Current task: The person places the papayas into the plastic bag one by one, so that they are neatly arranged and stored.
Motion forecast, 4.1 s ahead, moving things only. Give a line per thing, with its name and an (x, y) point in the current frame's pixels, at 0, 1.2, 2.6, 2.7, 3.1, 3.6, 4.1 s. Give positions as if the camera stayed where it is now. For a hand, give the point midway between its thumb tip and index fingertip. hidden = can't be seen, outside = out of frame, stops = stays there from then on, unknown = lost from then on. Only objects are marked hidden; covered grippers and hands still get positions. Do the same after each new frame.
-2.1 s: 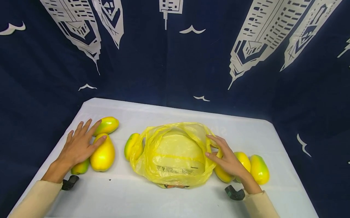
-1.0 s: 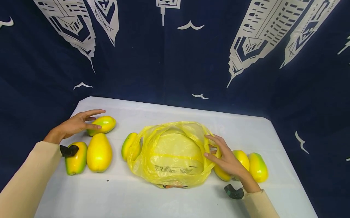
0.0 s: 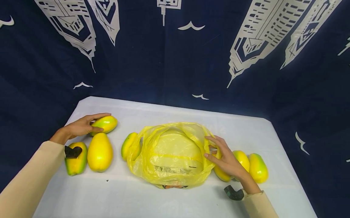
yellow-green papaya: (105, 125) (112, 117) (145, 125) (149, 127) (163, 134) (176, 140) (185, 144)
left hand: (111, 122) (120, 110) (155, 119) (159, 121) (174, 128) (188, 134) (196, 137)

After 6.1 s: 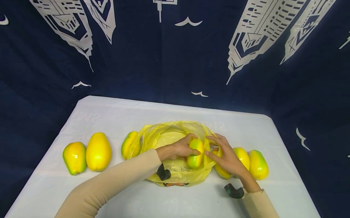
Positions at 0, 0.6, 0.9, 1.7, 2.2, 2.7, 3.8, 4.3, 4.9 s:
left hand: (203, 146) (203, 145) (202, 145) (200, 143) (189, 135) (153, 126) (90, 139) (100, 143) (111, 145)

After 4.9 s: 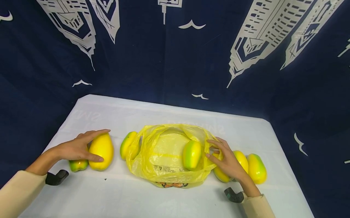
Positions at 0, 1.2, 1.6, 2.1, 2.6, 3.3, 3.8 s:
large yellow papaya: (101, 151) (105, 150) (105, 145) (104, 140) (109, 131) (141, 134) (162, 144)
left hand: (111, 145) (116, 147) (114, 143) (115, 139) (119, 132) (149, 136) (171, 146)

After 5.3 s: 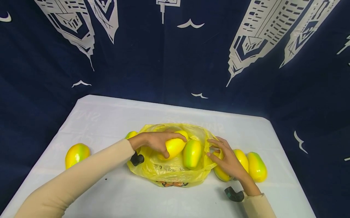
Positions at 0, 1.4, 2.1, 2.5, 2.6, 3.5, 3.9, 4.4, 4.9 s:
large yellow papaya: (174, 145) (176, 135) (177, 134) (176, 134) (176, 135) (175, 137) stops
left hand: (180, 149) (178, 141) (178, 138) (178, 138) (178, 138) (177, 139) (176, 134) (169, 129) (140, 122)

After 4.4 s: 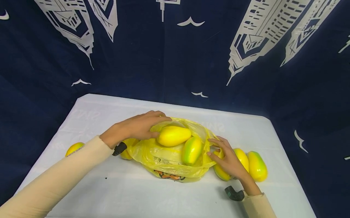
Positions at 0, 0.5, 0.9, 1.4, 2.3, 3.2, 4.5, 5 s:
green-striped yellow papaya: (75, 149) (75, 149) (75, 149) (75, 149) (77, 160) (77, 162) (102, 140) (128, 134)
left hand: (169, 128) (140, 121) (113, 123) (89, 144) (89, 153) (91, 156) (115, 136) (136, 133)

